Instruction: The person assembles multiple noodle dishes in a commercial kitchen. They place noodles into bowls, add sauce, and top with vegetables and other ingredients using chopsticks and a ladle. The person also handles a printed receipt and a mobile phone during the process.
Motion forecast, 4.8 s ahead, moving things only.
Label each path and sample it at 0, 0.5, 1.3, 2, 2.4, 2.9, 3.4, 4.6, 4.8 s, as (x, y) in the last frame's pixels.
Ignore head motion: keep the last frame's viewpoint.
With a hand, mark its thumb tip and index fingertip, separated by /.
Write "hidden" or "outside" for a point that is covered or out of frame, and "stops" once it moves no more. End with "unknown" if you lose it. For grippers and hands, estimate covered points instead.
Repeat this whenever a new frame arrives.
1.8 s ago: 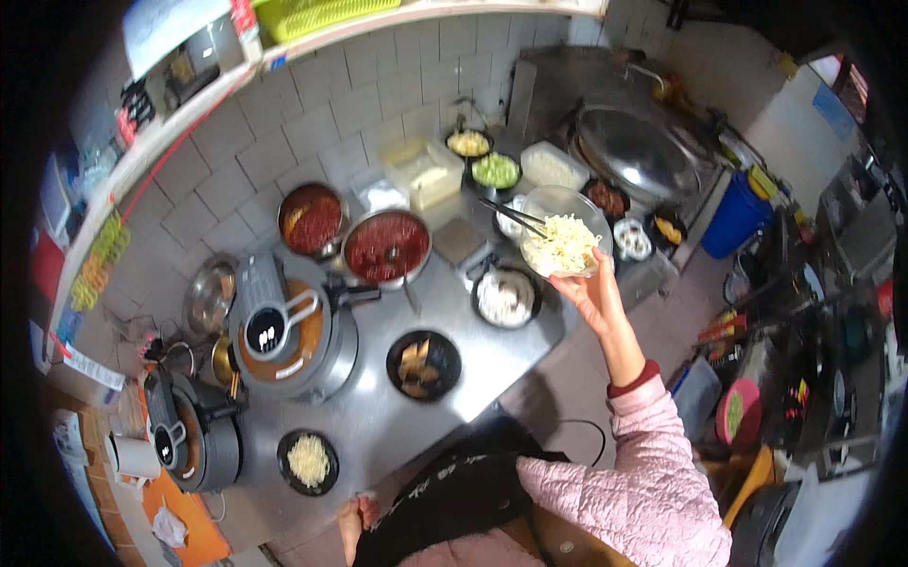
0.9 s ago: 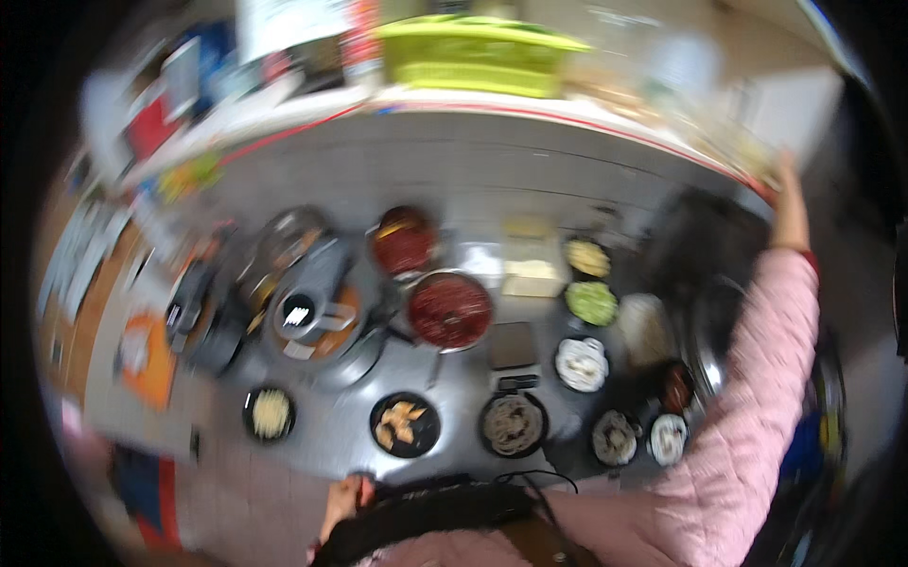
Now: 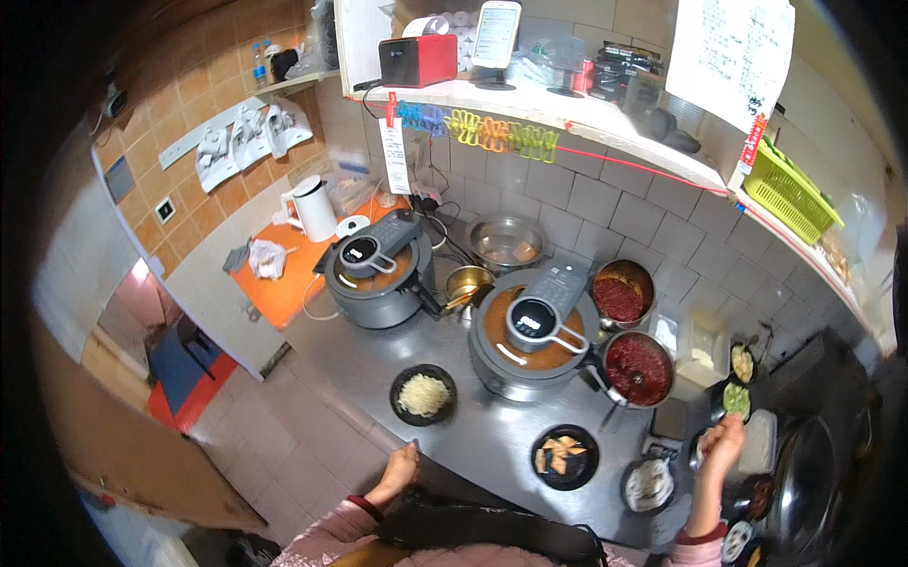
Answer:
left hand: (412, 444)/(417, 462) (400, 388)/(415, 383) (423, 22)/(421, 28) (417, 22)/(427, 20) (416, 20)/(424, 19) (414, 22)/(424, 19) (414, 22)/(424, 19) (414, 17)/(423, 14) (409, 9)/(421, 2)
right hand: (740, 415)/(726, 426) (350, 400)/(346, 385) (412, 151)/(408, 137) (529, 48)/(537, 49) (527, 38)/(536, 49) (524, 47)/(534, 50) (522, 48)/(534, 49) (535, 25)/(549, 32) (422, 46)/(427, 29)

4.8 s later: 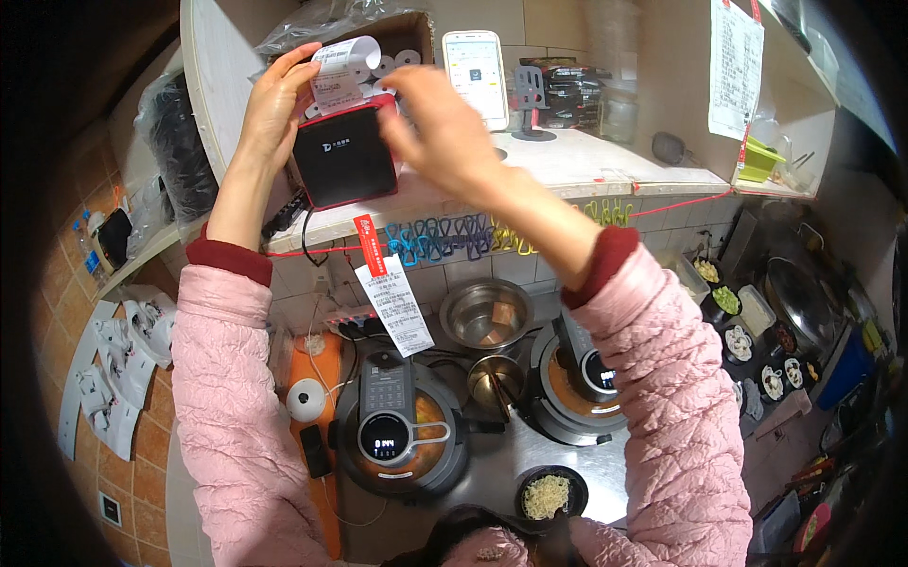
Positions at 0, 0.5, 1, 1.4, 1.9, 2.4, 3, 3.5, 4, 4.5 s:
printed paper receipt: (343, 69) (298, 63) (280, 295) (318, 405) (315, 430) (332, 401) (419, 439) (459, 462) (566, 526) outside
left hand: (315, 64)/(323, 51) (270, 81)/(286, 66) (228, 295)/(233, 256) (279, 415)/(287, 390) (282, 441)/(284, 419) (314, 437)/(304, 391) (394, 412)/(396, 379) (439, 422)/(440, 383) (551, 478)/(559, 463) (631, 524)/(635, 513)
right hand: (388, 119)/(391, 87) (350, 157)/(346, 118) (490, 73)/(503, 85) (494, 96)/(494, 92) (492, 93)/(490, 93) (532, 117)/(520, 115) (429, 472)/(422, 461) (469, 505)/(468, 493) (562, 561)/(561, 552) outside

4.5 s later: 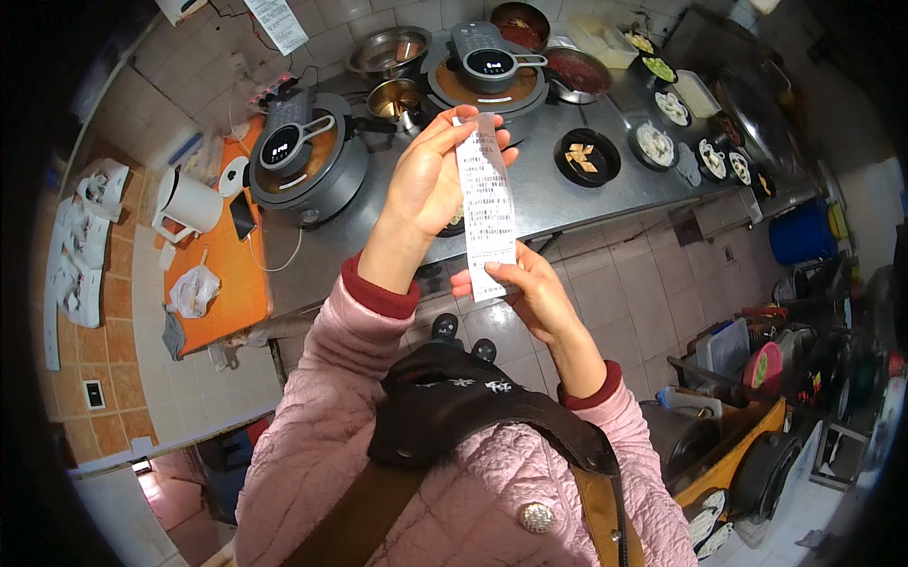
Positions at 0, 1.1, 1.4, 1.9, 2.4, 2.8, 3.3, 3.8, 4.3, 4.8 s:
printed paper receipt: (485, 207) (469, 191) (464, 189) (464, 191) (459, 195) (452, 203) (441, 189) (431, 180) (439, 169) (491, 179)
left hand: (468, 121)/(473, 112) (447, 102)/(491, 102) (437, 100)/(485, 102) (433, 100)/(486, 101) (432, 102)/(491, 107) (437, 104)/(457, 121) (408, 110)/(480, 120) (413, 108)/(454, 115) (423, 94)/(468, 95) (500, 114)/(529, 108)
right hand: (491, 263)/(475, 247) (469, 263)/(439, 247) (466, 261)/(437, 246) (462, 255)/(436, 246) (460, 267)/(429, 255) (456, 275)/(423, 267) (447, 264)/(416, 258) (430, 247)/(403, 245) (436, 236)/(410, 229) (472, 239)/(455, 218)

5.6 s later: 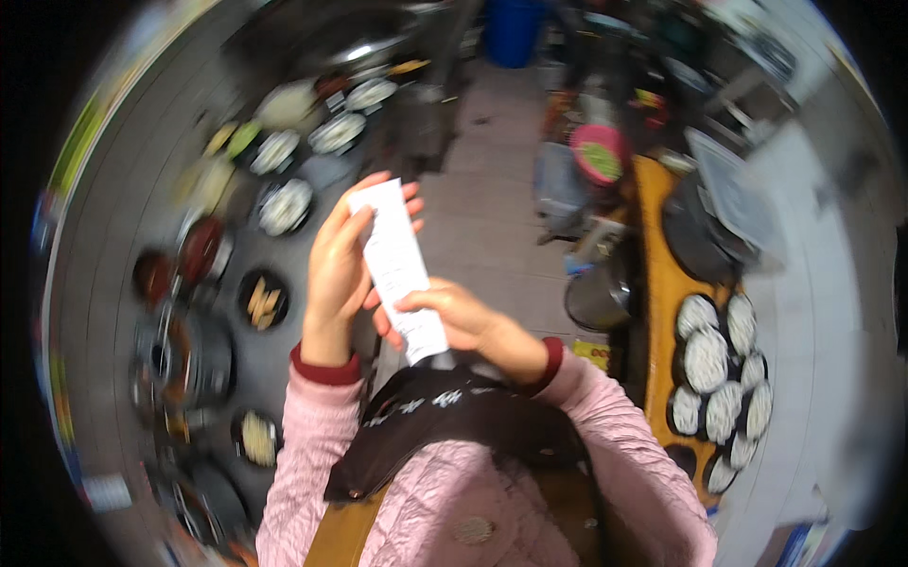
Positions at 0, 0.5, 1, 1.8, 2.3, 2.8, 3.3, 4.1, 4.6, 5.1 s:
printed paper receipt: (397, 268) (602, 168) (671, 130) (669, 133) (663, 130) (655, 135) (647, 130) (662, 140) (666, 132) (615, 73)
black bowl of white noodles with green bits: hidden (742, 98) (736, 114) (693, 60) (651, 45) (602, 68) (658, 54) (713, 97) stops
black bowl of thick white noodles: hidden (721, 84) (721, 84) (721, 84) (721, 84) (721, 84) (721, 84) (723, 90) (718, 69) (575, 19)
left hand: (370, 206)/(389, 178) (606, 84)/(613, 90) (720, 106)/(719, 116) (670, 62)/(672, 66) (604, 53)/(611, 55) (543, 85)/(552, 87) (632, 58)/(636, 65) (713, 84)/(708, 89) (701, 61)/(705, 68) (537, 15)/(535, 20)
right hand: (402, 306)/(373, 303) (590, 177)/(574, 170) (654, 128)/(646, 120) (654, 134)/(644, 128) (650, 134)/(639, 126) (640, 131)/(634, 131) (632, 124)/(625, 126) (648, 130)/(639, 133) (651, 123)/(643, 124) (600, 74)/(594, 70)

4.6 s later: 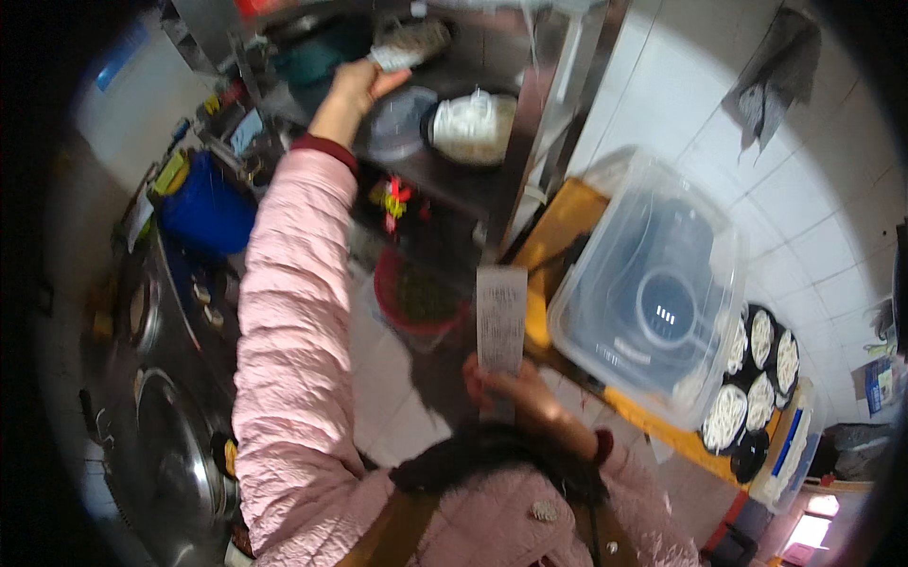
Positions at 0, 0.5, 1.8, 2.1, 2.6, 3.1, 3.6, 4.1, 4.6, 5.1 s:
printed paper receipt: (499, 337) (374, 432) outside outside outside outside outside outside outside outside
black bowl of thick white noodles: (410, 44) (220, 365) outside outside outside outside outside outside outside outside
left hand: (377, 61)/(391, 60) (207, 404)/(212, 392) outside outside outside outside outside outside outside outside
right hand: (478, 373)/(466, 367) (379, 474)/(357, 455) outside outside outside outside outside outside outside outside

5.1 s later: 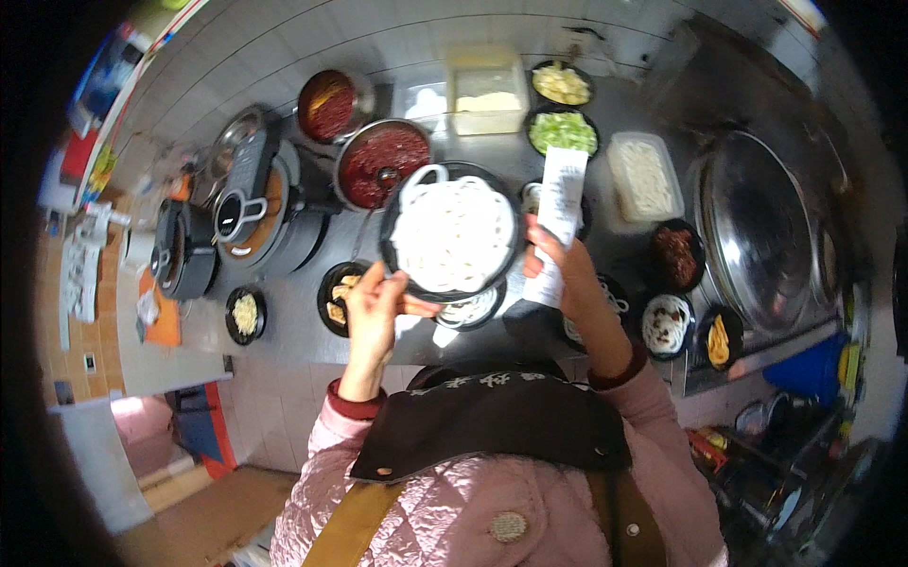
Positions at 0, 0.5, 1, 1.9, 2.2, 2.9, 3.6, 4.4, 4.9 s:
printed paper receipt: (555, 227) (582, 225) (569, 209) (562, 204) (561, 205) (545, 195) (497, 174) (564, 205) (648, 234)
black bowl of thick white noodles: (453, 232) (510, 227) (500, 216) (493, 212) (492, 212) (478, 197) (438, 167) (499, 188) (589, 206)
metal sauce ladle: (372, 210) (372, 210) (364, 189) (404, 174) (410, 184) (379, 176) (397, 178) (350, 193) (377, 175)
left hand: (401, 273)/(402, 284) (395, 233)/(398, 238) (359, 214)/(360, 219) (397, 197)/(397, 200) (403, 210)/(413, 215) (367, 200)/(379, 201) (368, 257)/(369, 236) (331, 214)/(340, 224) (520, 143)/(527, 122)
right hand: (533, 234)/(525, 228) (575, 237)/(561, 236) (563, 225)/(547, 224) (556, 223)/(544, 221) (554, 222)/(541, 222) (532, 209)/(526, 209) (487, 181)/(472, 183) (549, 214)/(544, 215) (632, 242)/(626, 243)

